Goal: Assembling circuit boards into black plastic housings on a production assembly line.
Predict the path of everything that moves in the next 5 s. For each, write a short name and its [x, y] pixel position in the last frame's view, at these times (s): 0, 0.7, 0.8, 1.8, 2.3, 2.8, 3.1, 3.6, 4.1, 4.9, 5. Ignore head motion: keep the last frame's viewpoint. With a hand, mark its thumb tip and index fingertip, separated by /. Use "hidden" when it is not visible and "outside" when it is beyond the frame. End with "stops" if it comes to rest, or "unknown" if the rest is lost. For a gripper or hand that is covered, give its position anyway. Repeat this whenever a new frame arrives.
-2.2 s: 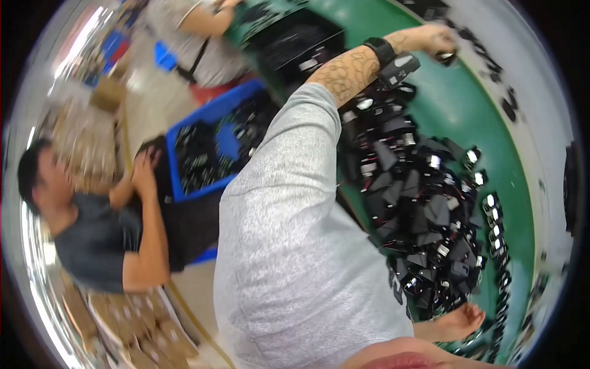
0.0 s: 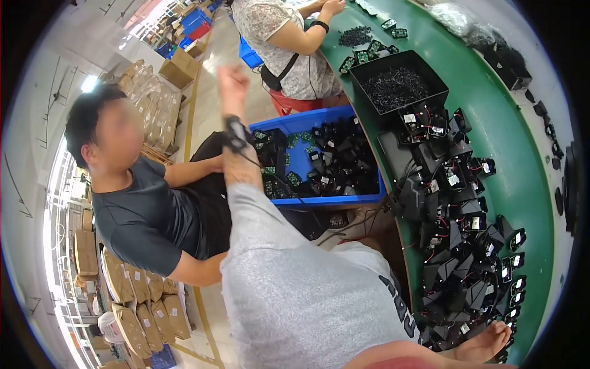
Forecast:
black plastic housing: hidden hidden hidden [478, 161] [481, 190] [493, 162] [482, 177] stops
black plastic housing: hidden hidden hidden [523, 233] [523, 233] [523, 233] [523, 233] [507, 219] [502, 291] [408, 198] [395, 167]
left hand: [228, 70]/[233, 71] [337, 201]/[331, 209] [350, 205]/[342, 213] [475, 166]/[482, 161] [497, 202]/[500, 190] [485, 160]/[486, 154] [484, 156]/[483, 155] [511, 218]/[510, 210] [507, 284]/[508, 272] [399, 173]/[419, 174] [383, 156]/[405, 157]
right hand: [502, 335]/[507, 325] [509, 338]/[513, 327] [508, 339]/[512, 328] outside/[465, 367] outside/[472, 363] outside [472, 368]/[477, 360] [476, 364]/[481, 357] [504, 312]/[510, 304] [496, 334]/[499, 328] [497, 360]/[500, 356]

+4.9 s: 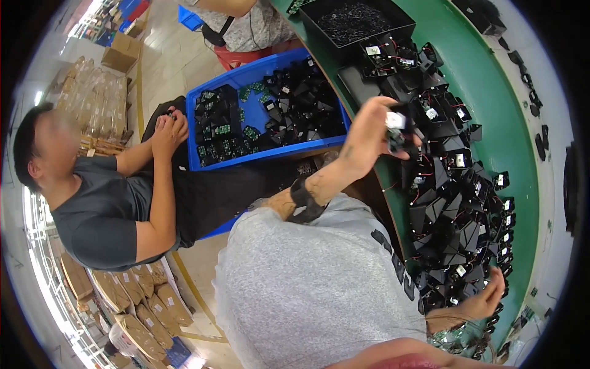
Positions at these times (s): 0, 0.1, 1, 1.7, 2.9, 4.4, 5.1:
black plastic housing: [400, 132] [379, 96] [517, 196] [505, 250] [489, 247] [480, 244] [476, 247]
green circuit board: hidden hidden [458, 328] [473, 290] [477, 252] stops
left hand: [380, 105]/[401, 108] [357, 89]/[382, 89] [447, 104]/[464, 119] [493, 246]/[504, 225] [480, 258]/[494, 235] [472, 252]/[491, 241] [469, 256]/[488, 244]
right hand: [495, 279]/[496, 272] [498, 305]/[500, 300] [454, 327]/[455, 331] [475, 296]/[481, 288] [475, 260]/[487, 257] [472, 263]/[476, 264] [470, 263]/[473, 266]

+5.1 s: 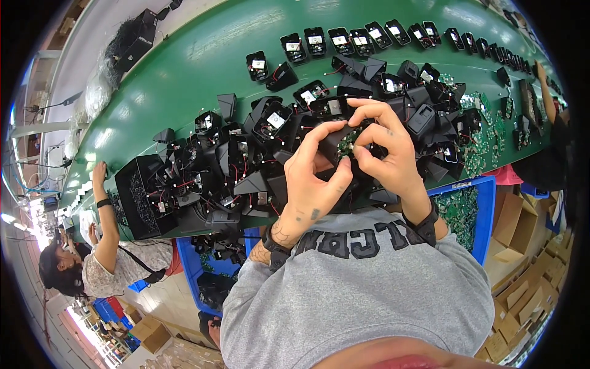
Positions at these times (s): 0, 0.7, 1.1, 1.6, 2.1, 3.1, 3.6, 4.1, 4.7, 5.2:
black plastic housing: [339, 143] [341, 145] [331, 150] [337, 157] [339, 142] [332, 141] [354, 159] [295, 127] [164, 78] hidden
green circuit board: [347, 145] [350, 152] [323, 149] [327, 153] [329, 139] [322, 137] [344, 156] [274, 127] [164, 78] hidden
left hand: [347, 159]/[337, 122] [346, 160]/[337, 127] [331, 160]/[325, 129] [322, 157]/[334, 141] [330, 148]/[323, 119] [323, 148]/[318, 119] [346, 166]/[338, 138] [275, 140]/[265, 105] [167, 76]/[160, 71] [112, 138]/[111, 121]
right hand: [362, 152]/[366, 148] [361, 153]/[367, 153] [346, 161]/[351, 154] [360, 182]/[360, 177] [353, 151]/[356, 146] [348, 162]/[350, 151] [345, 173]/[334, 142] [398, 154]/[390, 121] unknown

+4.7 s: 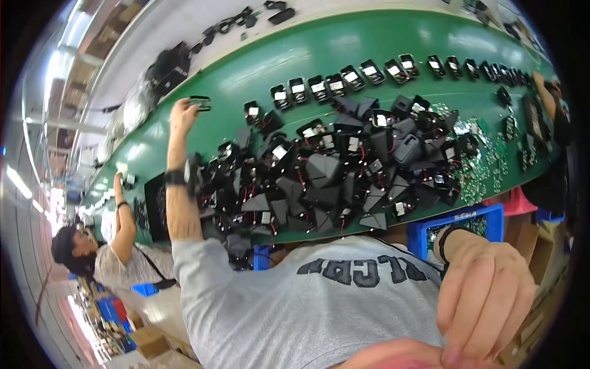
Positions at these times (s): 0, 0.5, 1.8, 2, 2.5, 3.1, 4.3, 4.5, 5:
black plastic housing: [199, 103] hidden [213, 126] [213, 126] [213, 126] [213, 126] hidden hidden hidden
green circuit board: [199, 103] hidden [212, 124] [212, 124] [212, 124] [212, 124] hidden hidden hidden
black plastic housing: [253, 113] [253, 113] [253, 113] [253, 113] [253, 113] [253, 113] [288, 126] [333, 152] [392, 150]
left hand: [202, 101]/[196, 97] [152, 141]/[152, 129] [241, 255]/[232, 244] [241, 260]/[250, 254] [240, 265]/[240, 259] [201, 120]/[198, 121] [283, 119]/[284, 103] [321, 150]/[334, 126] [260, 122]/[259, 118]
right hand: [501, 340]/[494, 348] [501, 228]/[492, 213] [252, 234]/[237, 236] [252, 234]/[238, 236] [257, 245]/[239, 240] [488, 182]/[482, 166] [399, 169]/[398, 148] [338, 174]/[334, 158] [423, 142]/[415, 148]

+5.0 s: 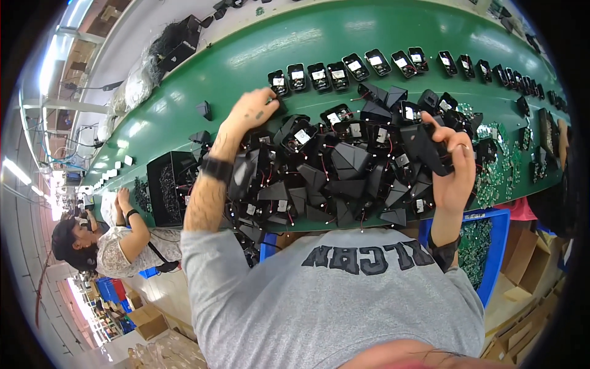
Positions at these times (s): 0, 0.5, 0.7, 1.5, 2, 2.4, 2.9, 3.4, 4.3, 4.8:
black plastic housing: [426, 149] [453, 161] hidden hidden hidden hidden hidden hidden hidden hidden
black plastic housing: [275, 108] [272, 120] [282, 128] [357, 156] [356, 161] [382, 147] [379, 151] [385, 158] [388, 174] [384, 168]
green circuit board: hidden hidden hidden [500, 136] [518, 132] [431, 158] [414, 160] [394, 163] [397, 171] [391, 167]
left hand: [278, 104]/[276, 100] [267, 112]/[274, 107] [291, 119]/[299, 108] [359, 165]/[353, 130] [366, 171]/[356, 132] [393, 162]/[383, 122] [391, 168]/[383, 129] [392, 169]/[387, 133] [385, 157]/[390, 155] [385, 151]/[388, 153]
right hand: [459, 146]/[449, 151] [478, 164]/[471, 166] [457, 162]/[451, 166] [502, 141]/[505, 136] [517, 136]/[518, 135] [439, 150]/[432, 135] [424, 151]/[419, 136] [405, 162]/[408, 144] [408, 164]/[406, 157] [393, 184]/[396, 174]

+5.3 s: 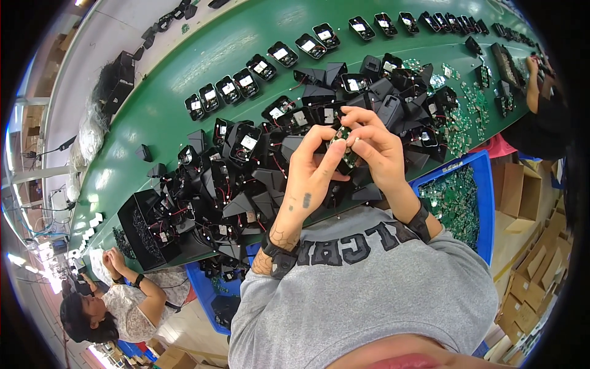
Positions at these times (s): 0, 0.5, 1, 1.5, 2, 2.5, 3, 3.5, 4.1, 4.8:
black plastic housing: [339, 149] [329, 140] [327, 145] [333, 144] [330, 162] [317, 146] [318, 142] [317, 143] [334, 143] [328, 142]
green circuit board: [344, 147] [338, 146] [345, 150] [345, 151] [333, 170] [326, 145] [330, 142] [335, 148] [345, 140] [334, 143]
left hand: [339, 141]/[343, 141] [329, 146]/[328, 144] [335, 158]/[334, 149] [336, 154]/[337, 150] [317, 161]/[319, 155] [320, 165]/[310, 127] [325, 158]/[315, 115] [325, 155]/[301, 115] [336, 144]/[316, 99] [319, 140]/[317, 106]
right hand: [354, 147]/[349, 148] [351, 165]/[353, 162] [345, 170]/[352, 165] [349, 161]/[353, 136] [343, 167]/[341, 155] [338, 137]/[332, 135] [343, 139]/[340, 135] [346, 146]/[340, 130] [358, 135]/[352, 115] [348, 141]/[344, 119]

